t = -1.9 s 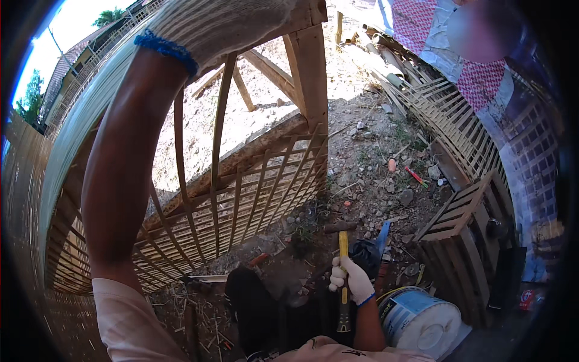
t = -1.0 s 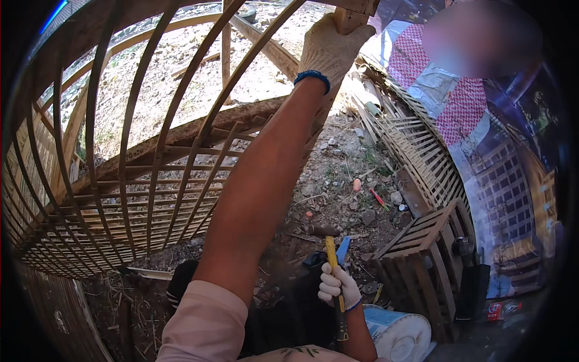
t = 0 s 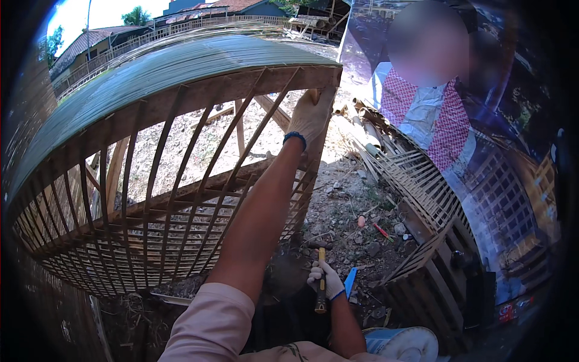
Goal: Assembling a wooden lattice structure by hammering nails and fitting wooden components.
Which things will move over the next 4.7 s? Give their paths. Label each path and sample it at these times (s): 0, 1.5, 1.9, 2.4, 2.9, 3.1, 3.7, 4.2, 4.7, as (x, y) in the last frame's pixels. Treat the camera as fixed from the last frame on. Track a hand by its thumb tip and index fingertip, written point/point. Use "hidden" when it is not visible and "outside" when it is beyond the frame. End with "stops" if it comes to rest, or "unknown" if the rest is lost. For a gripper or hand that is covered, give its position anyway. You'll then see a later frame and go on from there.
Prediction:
yellow-handled hammer: (322, 261) (334, 259) (321, 247) (306, 245) (313, 240) (316, 244) (308, 246) (302, 242) (302, 243)
left hand: (335, 87)/(324, 108) outside outside outside outside outside outside outside outside
right hand: (323, 259)/(320, 263) (329, 249)/(325, 248) (318, 245)/(310, 242) (301, 240)/(299, 242) (307, 237)/(304, 238) (308, 240)/(305, 241) (300, 243)/(295, 243) (295, 240)/(291, 241) (293, 241)/(289, 241)

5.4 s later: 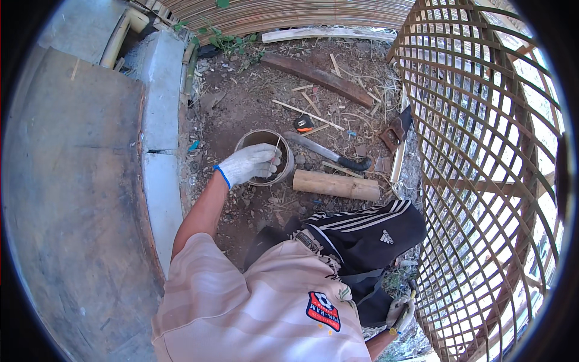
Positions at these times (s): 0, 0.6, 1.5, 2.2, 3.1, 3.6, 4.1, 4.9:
yellow-handled hammer: (409, 302) (402, 303) (397, 310) (396, 314) (410, 333) (373, 323) (364, 328) (371, 324)
long metal nail: (277, 147) (314, 159) hidden hidden (420, 198) hidden hidden hidden
left hand: (273, 152)/(278, 154) (309, 152)/(318, 151) (262, 160)/(262, 159) (268, 154)/(268, 152) (408, 202)/(410, 198) unknown
right hand: (413, 301)/(412, 295) (406, 298)/(405, 294) (400, 306)/(399, 304) (398, 313)/(396, 311) (400, 336)/(392, 340) (363, 321)/(359, 318) (354, 324)/(351, 320) (360, 320)/(358, 317)

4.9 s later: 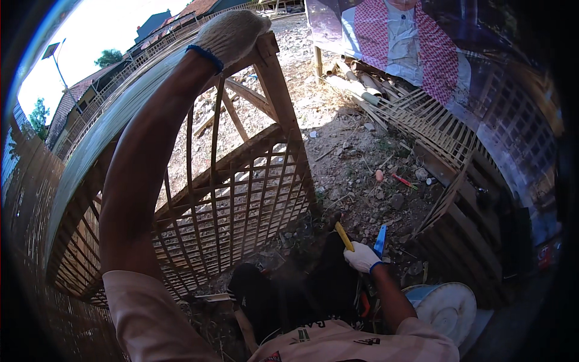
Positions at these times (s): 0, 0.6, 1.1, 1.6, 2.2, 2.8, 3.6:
left hand: (254, 30)/(261, 24) (224, 167)/(228, 162) (259, 251)/(263, 247) (269, 265)/(271, 262) (272, 271)/(272, 268) (271, 273)/(272, 271) (267, 276)/(269, 273)

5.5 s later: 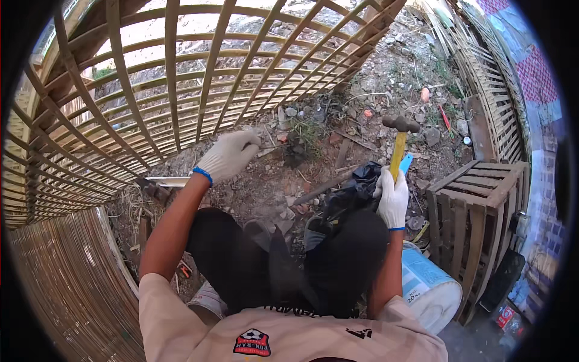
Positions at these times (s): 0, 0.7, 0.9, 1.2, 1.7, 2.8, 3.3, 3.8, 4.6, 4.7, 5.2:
yellow-handled hammer: (397, 154) (304, 181) (299, 194) (307, 201) (290, 187) (135, 227) (138, 235) (149, 223) (142, 226) (149, 231) (141, 228)
long metal nail: hidden hidden (205, 207) (194, 196) hidden (150, 236) (151, 239) stops
left hand: (253, 146)/(253, 144) (223, 222)/(223, 220) (204, 214)/(205, 212) (187, 200)/(189, 199) (146, 242)/(147, 240) (151, 240)/(151, 238) (152, 241)/(152, 241) stops
right hand: (384, 172)/(381, 176) (308, 199)/(312, 198) (305, 209)/(310, 210) (312, 214)/(316, 217) (300, 202)/(309, 197) (144, 230)/(144, 223) (145, 234)/(144, 228) (155, 224)/(155, 217) (150, 228)/(149, 221) stops

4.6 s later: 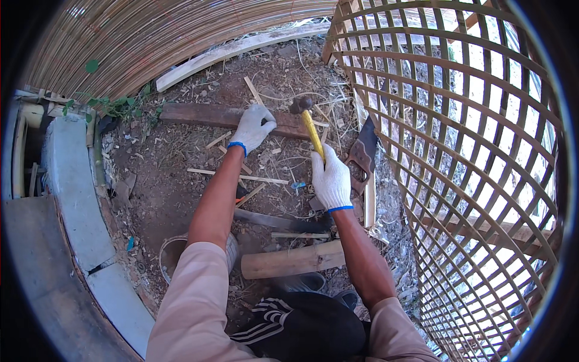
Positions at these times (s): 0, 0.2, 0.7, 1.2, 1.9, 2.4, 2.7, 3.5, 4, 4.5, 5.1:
yellow-handled hammer: (313, 133) (303, 141) (308, 126) (309, 132) (359, 188) (370, 315) outside outside outside hidden hidden
left hand: (273, 124)/(271, 123) (274, 125)/(270, 124) (272, 125)/(267, 125) (274, 119)/(270, 120) (269, 119)/(267, 119) (265, 153)/(263, 147) (285, 225)/(283, 221) unknown
right hand: (315, 154)/(321, 147) (310, 156)/(317, 152) (311, 150)/(320, 149) (309, 154)/(318, 154) (360, 212)/(367, 212) (362, 323)/(354, 324) outside outside outside unknown

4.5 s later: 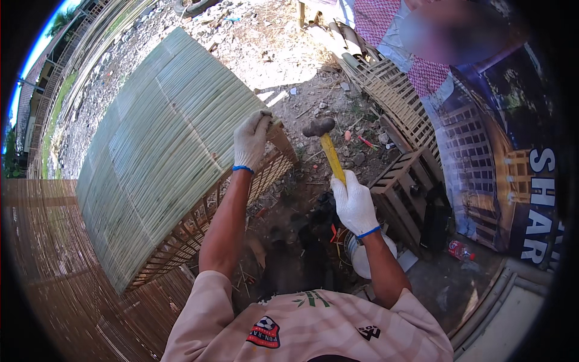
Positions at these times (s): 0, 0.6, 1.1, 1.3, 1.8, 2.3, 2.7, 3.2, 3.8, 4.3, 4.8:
yellow-handled hammer: (331, 156) (293, 103) (288, 115) (292, 114) (285, 103) (291, 113) (290, 108) (297, 104) (288, 97) (304, 56) (303, 47)
left hand: (267, 117)/(269, 116) (269, 119)/(269, 117) (271, 119)/(271, 117) (272, 119)/(272, 115) (272, 119)/(272, 115) (275, 120)/(275, 116) (274, 119)/(275, 115) (255, 114)/(246, 102) (252, 116)/(236, 102) stops
right hand: (335, 181)/(339, 178) (307, 133)/(315, 132) (302, 139)/(315, 139) (304, 135)/(316, 136) (303, 133)/(315, 132) (305, 133)/(318, 129) (304, 135)/(317, 134) (304, 132)/(316, 130) (300, 124)/(315, 123) (305, 99)/(317, 102) (298, 92)/(313, 96)

